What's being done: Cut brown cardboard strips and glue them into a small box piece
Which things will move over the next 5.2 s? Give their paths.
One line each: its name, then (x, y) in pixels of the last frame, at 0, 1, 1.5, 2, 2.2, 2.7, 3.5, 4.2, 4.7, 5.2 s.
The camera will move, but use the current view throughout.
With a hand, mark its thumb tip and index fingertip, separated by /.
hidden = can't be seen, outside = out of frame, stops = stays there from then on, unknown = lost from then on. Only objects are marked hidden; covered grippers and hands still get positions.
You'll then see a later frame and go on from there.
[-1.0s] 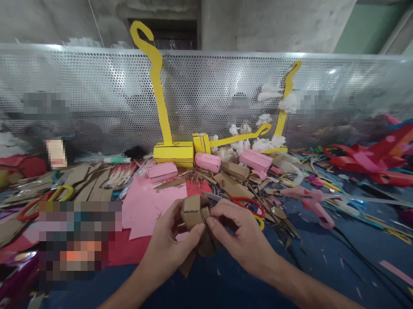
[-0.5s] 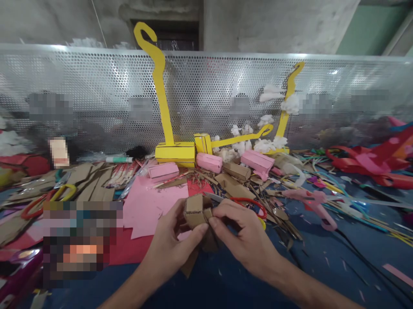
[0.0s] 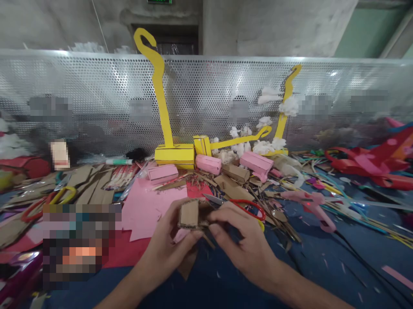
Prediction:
small brown cardboard box: (192, 215) (197, 228) (198, 229) (190, 210) (200, 213) (208, 227) (209, 238) (204, 230) (209, 236) (204, 233)
left hand: (200, 230)/(197, 203) (194, 238)/(197, 212) (194, 239)/(196, 213) (193, 223)/(184, 206) unknown
right hand: (214, 223)/(209, 224) (209, 238)/(205, 235) (210, 237)/(206, 239) (218, 212)/(215, 202) (215, 214)/(206, 218) (207, 228)/(200, 220) (222, 227)/(214, 225) (215, 223)/(211, 221) (214, 227)/(218, 234) (216, 231)/(222, 237)

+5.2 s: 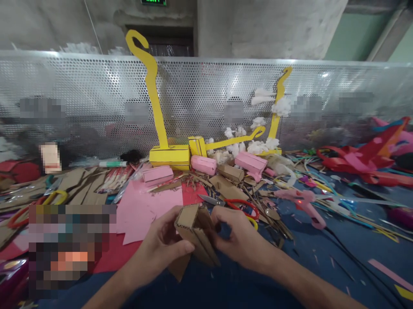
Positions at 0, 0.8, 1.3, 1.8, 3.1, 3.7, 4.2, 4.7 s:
small brown cardboard box: (197, 233) (192, 227) (191, 224) (196, 220) (180, 214) (183, 211) (193, 208) (200, 215)
left hand: (196, 245)/(198, 213) (186, 230)/(189, 215) (182, 228)/(183, 217) (189, 223)/(196, 207) (184, 212)/(187, 211) (179, 206)/(185, 209) (190, 220)/(188, 194) (196, 234)/(197, 203)
right hand: (209, 232)/(214, 237) (207, 231)/(211, 239) (207, 234)/(207, 242) (211, 234)/(223, 247) (200, 232)/(198, 227) (200, 234)/(197, 229) (199, 227)/(197, 204) (200, 232)/(200, 209)

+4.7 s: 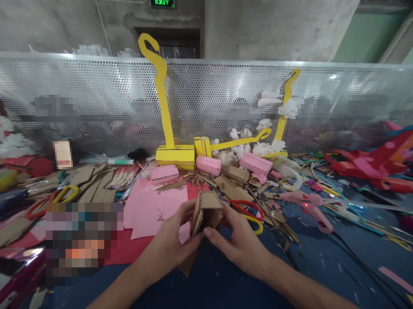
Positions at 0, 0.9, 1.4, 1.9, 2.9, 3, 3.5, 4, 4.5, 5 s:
small brown cardboard box: (207, 214) (211, 219) (209, 215) (179, 207) (184, 205) (184, 208) (189, 210) (199, 208) (190, 210) (188, 207)
left hand: (203, 232)/(204, 202) (200, 230)/(203, 199) (196, 225)/(199, 196) (180, 205)/(183, 198) (183, 202)/(186, 203) (186, 205)/(187, 203) (193, 210)/(185, 190) (199, 217)/(195, 197) (183, 206)/(192, 204) (184, 208)/(193, 196)
right hand: (207, 230)/(207, 208) (207, 230)/(202, 224) (204, 229)/(201, 223) (251, 232)/(245, 223) (209, 227)/(201, 212) (210, 229)/(202, 215) (206, 229)/(208, 230) (213, 224)/(223, 232) (225, 211)/(217, 201) (217, 222)/(211, 208)

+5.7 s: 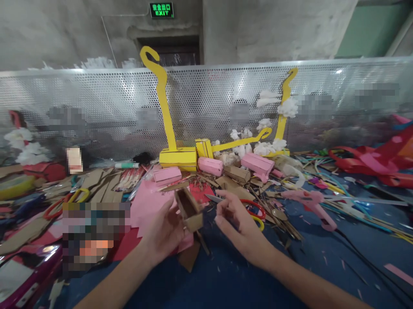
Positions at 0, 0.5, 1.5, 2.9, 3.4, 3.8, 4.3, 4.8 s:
small brown cardboard box: (189, 209) (162, 199) (177, 206) (189, 201) (187, 209) (188, 210) (190, 210) (180, 196)
flat brown cardboard sheet: (234, 188) (234, 188) (236, 174) (222, 200) (224, 196) (226, 195) (226, 195) (230, 191)
left hand: (179, 199)/(191, 196) (165, 190)/(167, 185) (183, 201)/(178, 186) (190, 210)/(186, 190) (190, 217)/(190, 198) (191, 216)/(190, 198) (192, 217)/(197, 203) (177, 204)/(177, 186)
right hand: (218, 217)/(216, 195) (243, 190)/(239, 188) (243, 177)/(245, 174) (225, 199)/(220, 189) (226, 198)/(222, 195) (224, 201)/(220, 198) (222, 203)/(219, 200) (229, 196)/(226, 192)

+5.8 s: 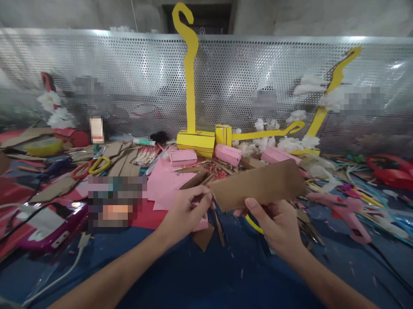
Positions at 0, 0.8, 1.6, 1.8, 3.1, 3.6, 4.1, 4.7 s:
flat brown cardboard sheet: (257, 185) (202, 185) (205, 189) (203, 187) (200, 179) (191, 173) (188, 179) (185, 190)
scissors with red and yellow handles: (253, 220) (253, 220) (263, 200) (258, 195) stops
slim dark craft knife: (277, 243) (277, 243) (277, 243) (275, 240) (260, 184) (280, 179) (258, 192) (251, 204)
left hand: (213, 195)/(214, 208) (205, 183)/(204, 181) (208, 188)/(208, 186) (206, 185)/(206, 184) (204, 187)/(200, 174) (199, 183)/(196, 171) (208, 189)/(204, 173) (209, 193)/(204, 180)
right hand: (247, 200)/(242, 201) (265, 189)/(269, 194) (269, 193)/(272, 201) (260, 219)/(270, 225) (254, 189)/(251, 198) (270, 190)/(263, 183) (248, 199)/(236, 185) (237, 209)/(228, 208)

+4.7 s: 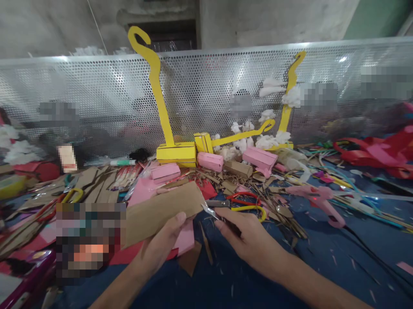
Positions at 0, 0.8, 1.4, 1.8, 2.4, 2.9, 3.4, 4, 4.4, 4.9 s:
flat brown cardboard sheet: (161, 214) (185, 213) (182, 220) (181, 212) (181, 212) (183, 208) (186, 211) (183, 206) (182, 204) (175, 199)
slim dark craft knife: (223, 221) (236, 205) (236, 206) (246, 205) (237, 212) (242, 210) (251, 206) (257, 191) (244, 200) hidden
left hand: (186, 213)/(183, 198) (204, 213)/(202, 210) (205, 218)/(204, 215) (201, 213)/(199, 210) (201, 223)/(198, 215) (204, 213)/(201, 210) (205, 215)/(211, 206) (201, 211)/(204, 215) (200, 207)/(200, 206) (196, 200)/(194, 200)
right hand: (218, 224)/(210, 223) (226, 207)/(223, 214) (222, 211)/(221, 216) (227, 215)/(230, 221) (224, 217)/(231, 230) (226, 221)/(233, 231) (227, 215)/(230, 229) (236, 193)/(239, 205) (225, 208)/(239, 222) (248, 188)/(239, 175)

